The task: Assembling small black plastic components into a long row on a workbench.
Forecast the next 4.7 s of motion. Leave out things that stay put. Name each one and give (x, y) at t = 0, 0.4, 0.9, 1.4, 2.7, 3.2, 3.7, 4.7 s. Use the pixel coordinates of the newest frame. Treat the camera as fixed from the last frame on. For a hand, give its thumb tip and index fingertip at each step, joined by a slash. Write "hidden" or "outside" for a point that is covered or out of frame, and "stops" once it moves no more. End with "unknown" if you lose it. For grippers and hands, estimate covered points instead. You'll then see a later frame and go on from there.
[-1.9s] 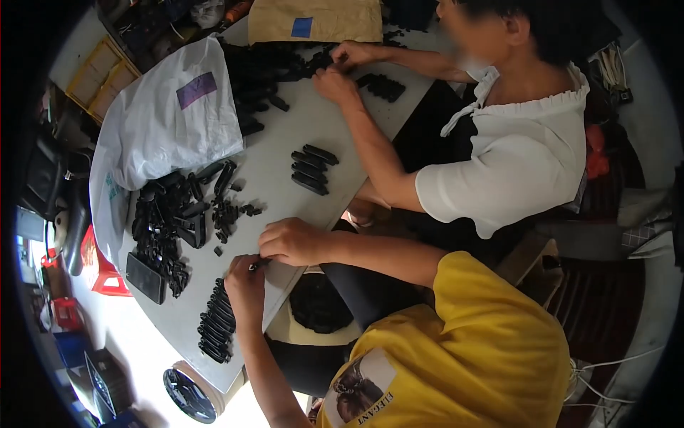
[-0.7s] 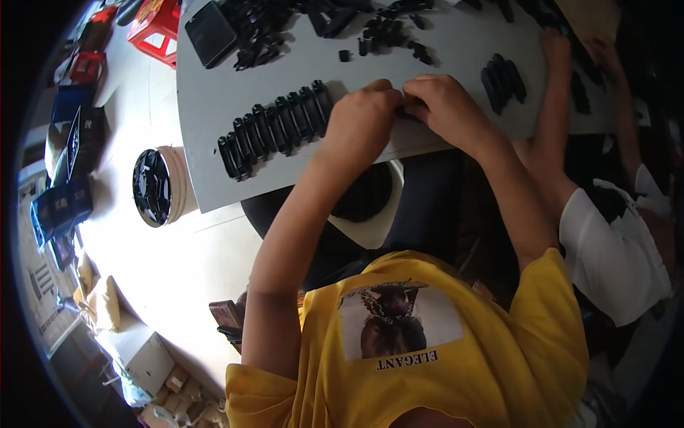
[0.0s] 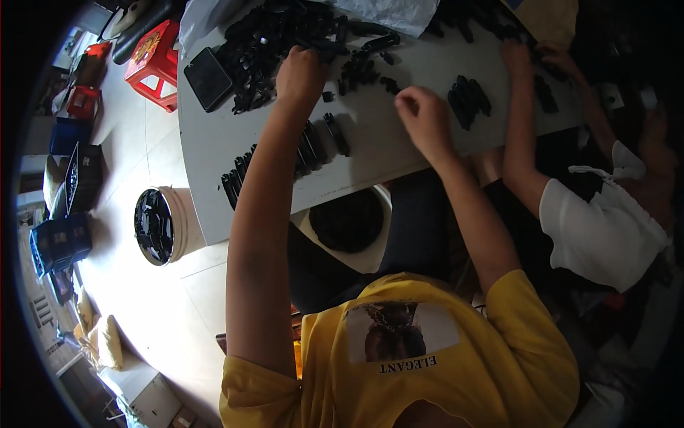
oblong black plastic shell: hidden (374, 81) (396, 115) (392, 118) (342, 131) stops
oblong black plastic shell: hidden (303, 66) (303, 66) (303, 66) (303, 64) (305, 69) (396, 112) (387, 125)
small black plastic clip: (393, 90) (399, 95) (400, 119) hidden hidden hidden hidden hidden
small black plastic clip: hidden hidden hidden hidden (381, 79) (400, 99) (407, 104) hidden
left hand: (320, 66)/(314, 62) (360, 104)/(356, 83) (379, 126)/(382, 115) (379, 128)/(383, 119) (301, 79)/(302, 76) (307, 80)/(299, 77) (385, 125)/(389, 112) (373, 131)/(377, 121)
right hand: (391, 102)/(395, 99) (403, 99)/(409, 95) (403, 121)/(403, 114) (397, 123)/(399, 118) (373, 87)/(376, 80) (401, 103)/(406, 99) (409, 111)/(413, 104) (397, 125)/(397, 118)

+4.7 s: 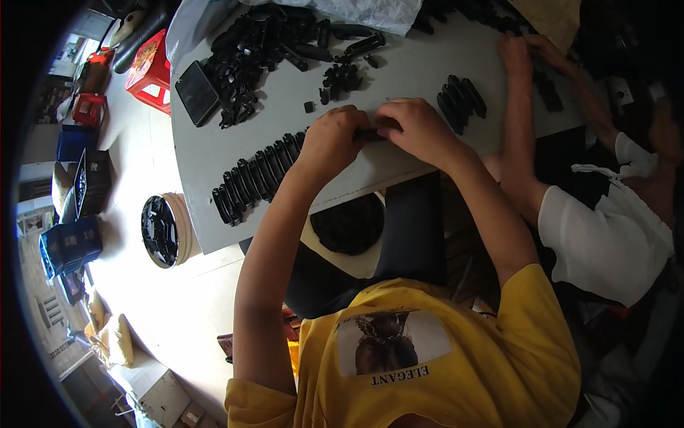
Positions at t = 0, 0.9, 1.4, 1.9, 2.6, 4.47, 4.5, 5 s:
oblong black plastic shell: (370, 134) (344, 129) (338, 142) (330, 150) stops
oblong black plastic shell: hidden hidden hidden (279, 54) (379, 116) (382, 125) (383, 126) (376, 122)
small black plastic clip: hidden hidden hidden (367, 97) (411, 115) hidden hidden hidden
left hand: (359, 139)/(363, 128) (339, 134)/(347, 125) (321, 123)/(333, 114) (280, 70)/(294, 57) (370, 119)/(374, 103) (371, 129)/(378, 121) (371, 129)/(378, 121) (350, 110)/(350, 101)
right hand: (384, 132)/(383, 125) (353, 125)/(352, 119) (336, 131)/(342, 132) (370, 101)/(369, 93) (415, 117)/(407, 108) (394, 119)/(395, 116) (393, 117)/(394, 115) (392, 115)/(391, 113)

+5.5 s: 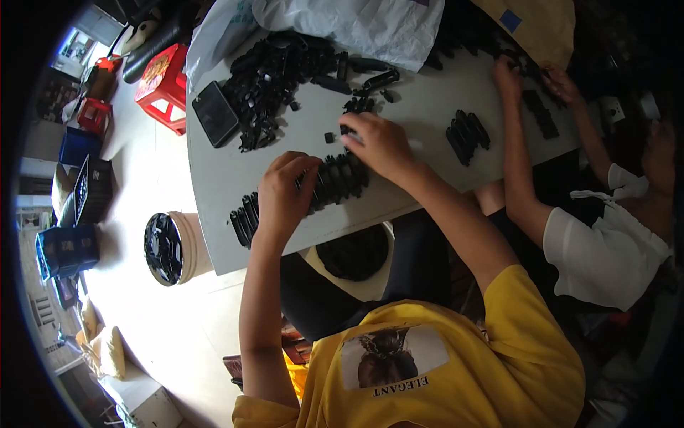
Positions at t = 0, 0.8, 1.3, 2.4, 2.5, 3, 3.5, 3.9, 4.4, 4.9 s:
oblong black plastic shell: (331, 83) (334, 84) (352, 105) (381, 152) (381, 151) (387, 155) (378, 150) (367, 166) stops
oblong black plastic shell: (382, 79) (382, 79) (382, 79) (382, 79) (382, 79) (382, 79) (382, 79) (382, 79) (380, 67) (370, 121)
small black plastic clip: hidden hidden (389, 113) (393, 155) (393, 155) hidden hidden hidden hidden hidden
left hand: (313, 168)/(316, 162) (322, 95)/(331, 82) (343, 117)/(336, 104) (377, 159)/(385, 148) (377, 157)/(384, 147) (376, 160)/(384, 149) (371, 144)/(378, 133) (343, 123)/(351, 112) (375, 79)/(372, 72) (371, 108)/(367, 114)
right hand: (343, 137)/(346, 125) (383, 113)/(379, 102) (389, 127)/(386, 120) (397, 157)/(398, 150) (397, 156)/(398, 151) (392, 154)/(395, 146) (379, 146)/(383, 141) (408, 106)/(410, 101) (400, 115)/(402, 107) (409, 122)/(406, 111)

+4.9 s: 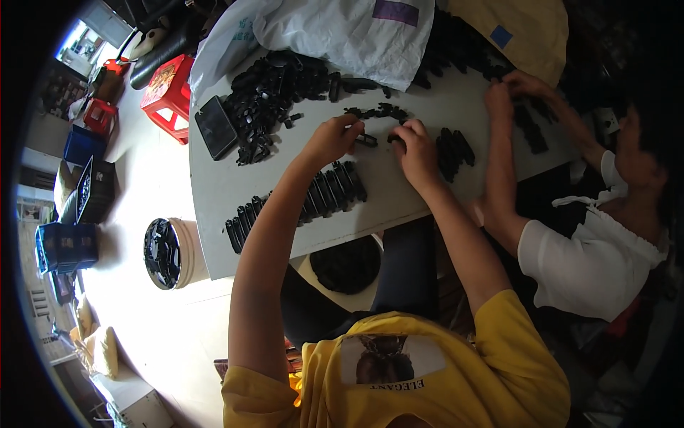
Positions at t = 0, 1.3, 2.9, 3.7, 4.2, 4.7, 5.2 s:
oblong black plastic shell: (362, 138) (371, 153) (365, 175) stops
left hand: (363, 126)/(361, 131) (367, 163)/(377, 150) (283, 272)/(279, 262) (289, 273)/(287, 263) (288, 274)/(286, 265) (289, 263)/(286, 255) (288, 262)/(285, 253)
right hand: (401, 139)/(397, 129) (378, 155)/(379, 150) (396, 274)/(389, 258) (358, 213)/(362, 192) (359, 194)/(359, 180) (368, 207)/(372, 193) (358, 259)/(356, 237)

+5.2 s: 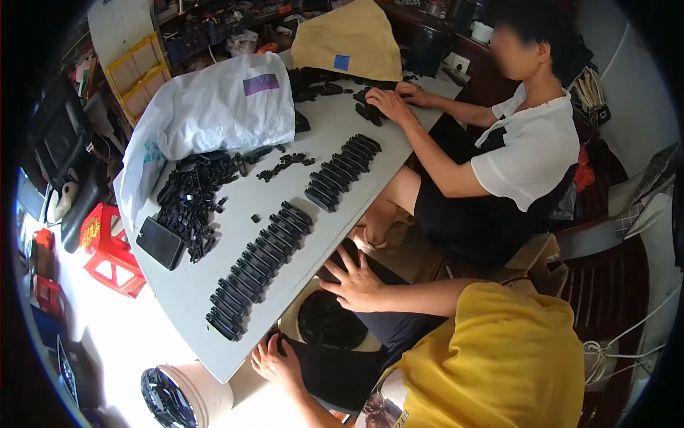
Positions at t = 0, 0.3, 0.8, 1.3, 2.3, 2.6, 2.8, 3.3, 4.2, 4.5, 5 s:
row of black plastic shells: (343, 172) (343, 172) (343, 172) (343, 172) (333, 179) (321, 193) (317, 199) (324, 191) (316, 193) stops
bunch of small black clips: (285, 165) (285, 165) (285, 165) (285, 165) (285, 165) (285, 165) (285, 165) (285, 165) (272, 179) (227, 201) (227, 201)
small square black clip: (255, 218) (255, 218) (255, 218) (255, 218) (255, 218) (255, 218) (255, 218) (255, 218) (255, 218) (255, 218) (245, 192)
left hand: (283, 343)/(275, 337) (286, 340)/(279, 334) (284, 342)/(276, 336) (298, 334)/(292, 329) (371, 187)/(352, 161) (355, 204)/(339, 175) (350, 213)/(334, 182) (344, 202)/(326, 171) (349, 201)/(342, 182) (349, 201)/(343, 182) (355, 200)/(350, 181)
right hand: (339, 300)/(324, 283) (348, 313)/(334, 301) (350, 319)/(343, 310) (359, 313)/(348, 306) (352, 140)/(347, 135) (343, 158)/(339, 150) (338, 169)/(335, 155) (355, 185)/(343, 155) (282, 179)/(268, 161) (259, 170)/(250, 160) (250, 193)/(245, 195)

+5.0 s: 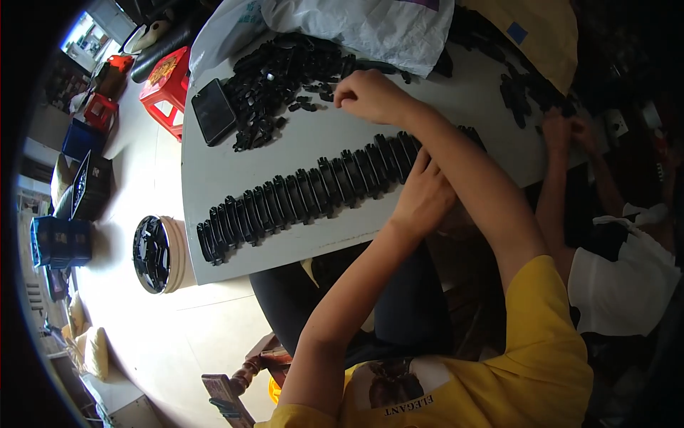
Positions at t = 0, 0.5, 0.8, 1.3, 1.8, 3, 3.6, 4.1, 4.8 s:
gray rod: hidden hidden hidden (475, 316) (467, 314) (507, 179) (496, 157) (479, 132) (503, 99)
left hand: (455, 187)/(464, 162) (457, 190)/(466, 166) (455, 190)/(464, 170) (446, 160)/(449, 134) (441, 171)/(446, 143) (447, 173)/(454, 143) (469, 173)/(474, 145) stops
right hand: (344, 103)/(338, 102) (478, 129)/(481, 112) (468, 120)/(473, 103) (459, 334)/(461, 328) (466, 344)/(468, 337) (501, 229)/(499, 208) (505, 213)/(508, 184) (506, 196)/(498, 162) (515, 183)/(518, 146)

